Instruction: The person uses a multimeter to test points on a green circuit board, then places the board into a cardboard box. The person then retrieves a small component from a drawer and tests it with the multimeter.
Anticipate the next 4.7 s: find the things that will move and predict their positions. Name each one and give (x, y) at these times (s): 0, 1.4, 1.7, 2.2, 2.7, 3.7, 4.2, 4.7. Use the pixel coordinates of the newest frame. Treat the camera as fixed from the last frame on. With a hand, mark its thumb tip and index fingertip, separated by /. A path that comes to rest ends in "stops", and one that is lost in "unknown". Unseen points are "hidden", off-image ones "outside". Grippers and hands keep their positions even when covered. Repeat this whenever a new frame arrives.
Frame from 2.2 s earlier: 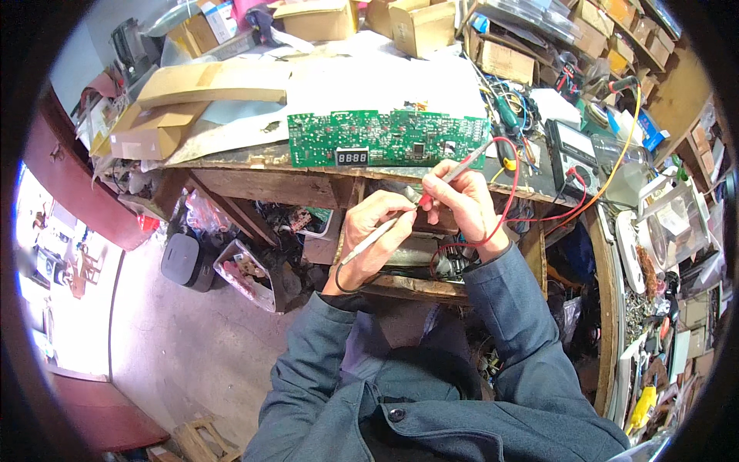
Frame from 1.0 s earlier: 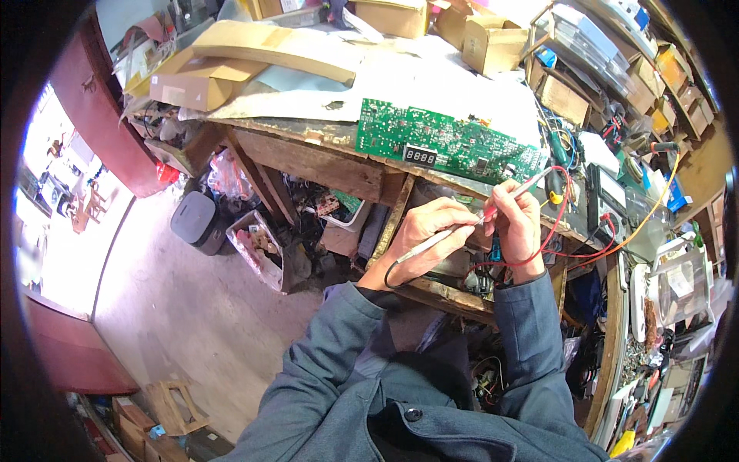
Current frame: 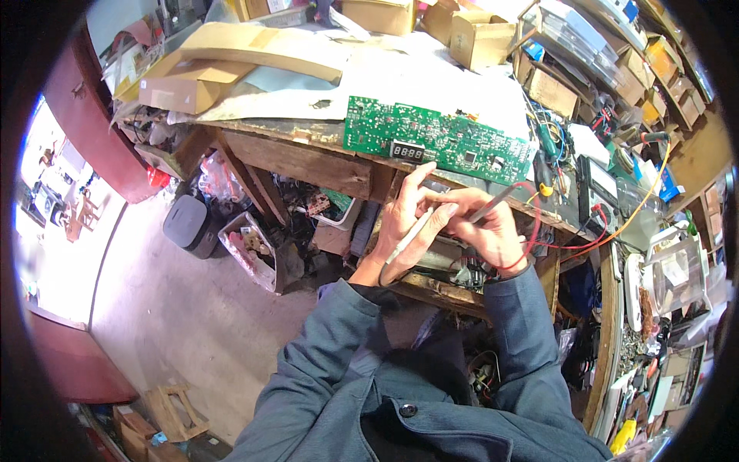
long green circuit board: (439, 140) (435, 135) (441, 147) (439, 157) (442, 162) (437, 166) (441, 157) (443, 157)
red multimeter probe: (487, 208) (472, 199) (473, 205) (478, 205) (484, 209) (484, 208) (486, 206) (487, 203)
multimeter probe with black lead: (410, 236) (466, 204) (485, 197) (499, 196) (508, 195) (504, 204) (506, 196) (503, 195)
left hand: (453, 209)/(429, 165) (352, 108)/(347, 103) (358, 124)/(352, 116) (355, 151)/(349, 139) (344, 176)/(335, 153) (321, 175)/(312, 158) (335, 159)/(332, 144) (342, 160)/(337, 144)
right hand: (451, 222)/(443, 196) (438, 199)/(440, 200) (452, 189)/(444, 199) (471, 179)/(459, 189) (470, 184)/(465, 212) (463, 192)/(456, 216) (470, 182)/(462, 210) (466, 181)/(459, 205)

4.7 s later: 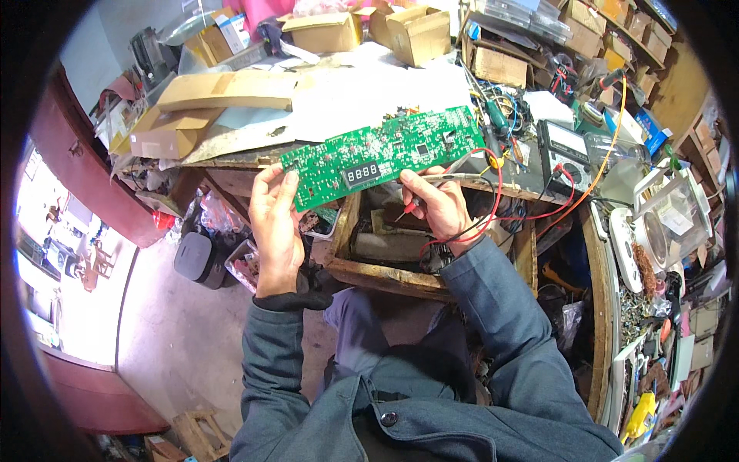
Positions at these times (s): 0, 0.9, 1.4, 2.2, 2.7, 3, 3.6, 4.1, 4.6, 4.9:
long green circuit board: (383, 154) (386, 152) (388, 154) (416, 160) (405, 172) (382, 172) (313, 128) (293, 142) (301, 153) (333, 155)
red multimeter probe: (433, 187) (434, 185) (442, 183) (461, 182) (460, 182) (442, 193) (424, 192) (395, 218) (377, 244) hidden
multimeter probe with black lead: (448, 177) (451, 179) (453, 174) (482, 168) (476, 182) (459, 187) (421, 205) (398, 221) hidden hidden
left hand: (289, 176)/(285, 164) (305, 188)/(288, 165) (320, 194)/(322, 182) (313, 210)/(357, 191) (318, 219)/(374, 211) (295, 231)/(354, 215) (303, 220)/(276, 185) (286, 224)/(274, 197) (324, 246)/(289, 217) (359, 243)/(310, 207)
right hand: (406, 171)/(407, 195) (405, 175)/(408, 201) (414, 172)/(417, 189) (450, 161)/(447, 157) (433, 183)/(434, 181) (415, 190)/(411, 191) (392, 215)/(398, 212) (409, 239)/(414, 221) (390, 217)/(380, 207) (341, 211)/(334, 184)

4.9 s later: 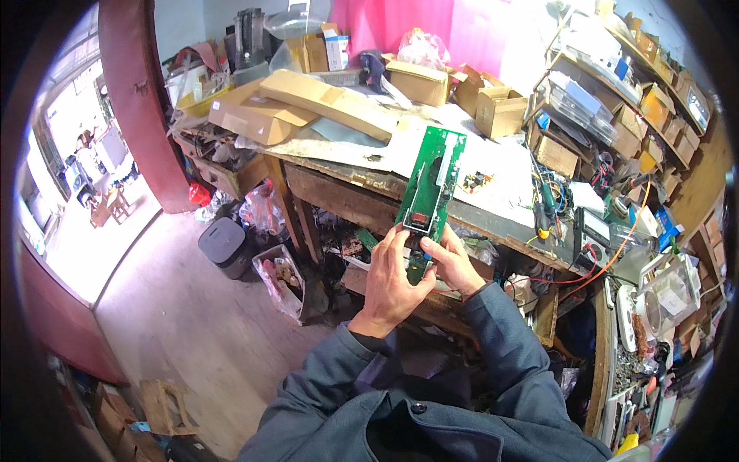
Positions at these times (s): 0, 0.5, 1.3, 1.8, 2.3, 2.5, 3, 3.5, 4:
long green circuit board: (430, 194) (415, 206) (423, 197) (442, 197) (429, 194) (421, 197) (426, 199) (421, 196) (402, 163)
long narrow cardboard box: (329, 103) (329, 103) (327, 100) (358, 152) (378, 174) (389, 170) (384, 167) (360, 164) (391, 191)
white foam block: hidden hidden hidden hidden hidden hidden hidden (362, 219) (392, 250)
left hand: (431, 271)/(405, 229) (341, 126)/(337, 140) (336, 115)/(332, 118) (319, 165)/(332, 162) (350, 179)/(346, 155) (370, 221)/(358, 175) (390, 250)/(370, 194) (300, 208)/(305, 189) (328, 242)/(343, 218)
right hand: (422, 241)/(417, 218) (411, 251)/(406, 227) (414, 238)/(411, 215) (457, 232)/(435, 208) (437, 217)/(425, 197) (427, 213)/(416, 197) (433, 212)/(424, 199) (422, 215)/(415, 199) (398, 185)/(391, 172)

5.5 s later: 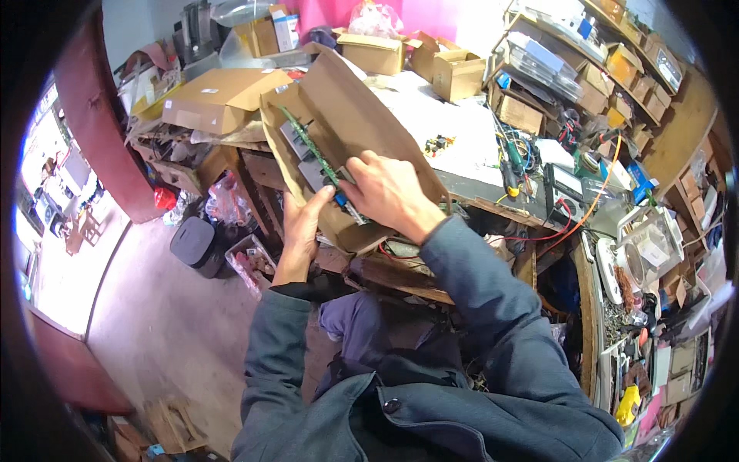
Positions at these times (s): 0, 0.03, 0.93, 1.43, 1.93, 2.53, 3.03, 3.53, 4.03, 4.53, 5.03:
long green circuit board: (322, 164) (322, 165) (338, 177) (337, 180) (334, 172) (342, 164) (338, 175) (338, 174) (329, 141) (327, 119) (340, 141)
long narrow cardboard box: (346, 150) (349, 151) (349, 154) (355, 153) (356, 149) (345, 150) (349, 152) (353, 152) (353, 134) (350, 135) (351, 141)
white foam block: hidden hidden (352, 127) (319, 132) (320, 135) hidden hidden hidden hidden hidden hidden
left hand: (330, 187)/(315, 167) (331, 186)/(316, 166) (355, 199)/(333, 178) (353, 203)/(326, 177) (354, 206)/(325, 177) (347, 207)/(327, 180) (343, 205)/(323, 181) (339, 192)/(314, 163) (311, 146)/(305, 130) (325, 140)/(309, 134) (333, 144)/(323, 138)
right hand: (345, 186)/(361, 177) (352, 191)/(367, 181) (362, 123)/(355, 120) (323, 132)/(330, 122) (325, 165)/(334, 121) (339, 137)/(341, 131) (346, 141)/(343, 128) (335, 151)/(341, 131) (332, 139)/(339, 116) (342, 144)/(341, 120) (406, 119)/(419, 91)

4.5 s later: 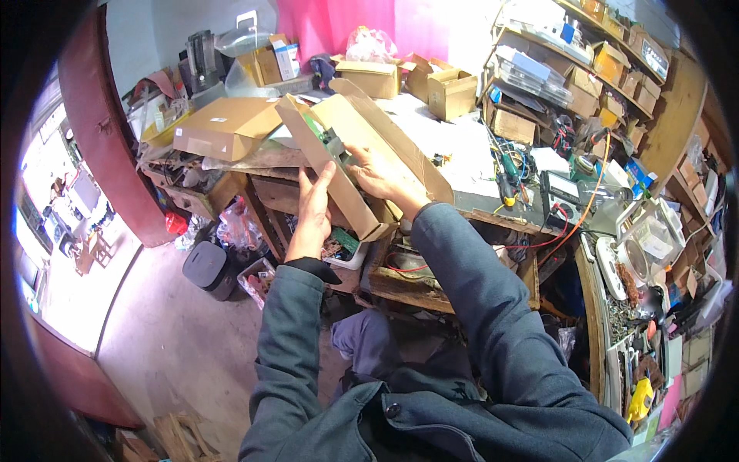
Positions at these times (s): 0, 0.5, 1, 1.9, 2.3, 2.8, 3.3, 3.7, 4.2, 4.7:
long green circuit board: (333, 146) (346, 165) (345, 165) (352, 158) (346, 167) (337, 178) hidden hidden hidden hidden
long narrow cardboard box: (354, 159) (356, 165) (355, 165) (350, 158) (340, 156) (334, 162) (321, 165) (327, 170) (330, 173) (334, 168)
left hand: (332, 165)/(317, 159) (339, 168)/(330, 164) (335, 169)/(322, 165) (343, 162)/(326, 159) (346, 168)/(326, 158) (322, 181)/(325, 170) (335, 173)/(324, 168) (339, 171)/(325, 169) (343, 172)/(312, 170) (331, 159)/(302, 161)
right hand: (347, 168)/(346, 146) (406, 141)/(416, 115) (417, 191)/(435, 163) (407, 201)/(397, 173) (379, 225)/(377, 190) (390, 208)/(389, 165) (369, 226)/(364, 178) (368, 221)/(363, 175) (387, 226)/(382, 192) (387, 236)/(376, 205)

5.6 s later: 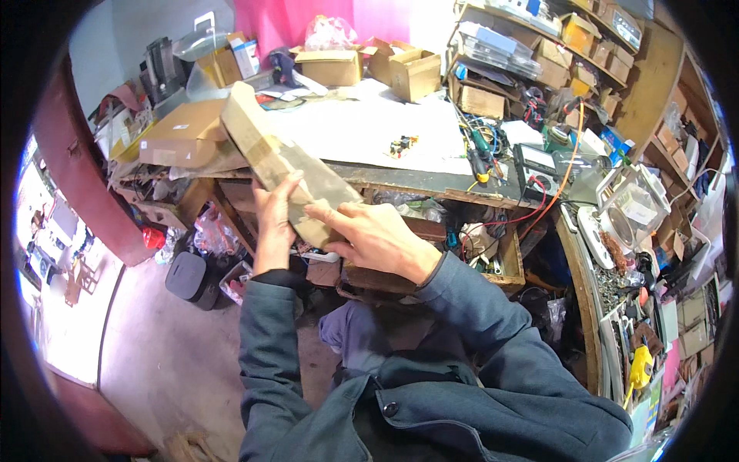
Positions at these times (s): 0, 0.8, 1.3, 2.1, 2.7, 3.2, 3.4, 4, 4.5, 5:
long narrow cardboard box: (289, 167) (290, 128) stops
small yellow circuit board with wires: (403, 147) (403, 147) (403, 147) (399, 146) (383, 140) (374, 151) stops
left hand: (298, 172)/(273, 160) (282, 123)/(279, 127) (270, 124)/(249, 108) (393, 158)/(385, 142) (368, 152)/(361, 132) (379, 199)/(378, 184) (395, 255)/(391, 253) (396, 242)/(383, 246) (398, 238)/(387, 242) (393, 246)/(393, 237)
right hand: (339, 241)/(322, 206) (387, 224)/(389, 219) (385, 228)/(388, 225) (389, 231)/(389, 226) (388, 228)/(390, 225) (394, 221)/(396, 218) (396, 216)/(400, 213) (406, 284)/(415, 264) stops

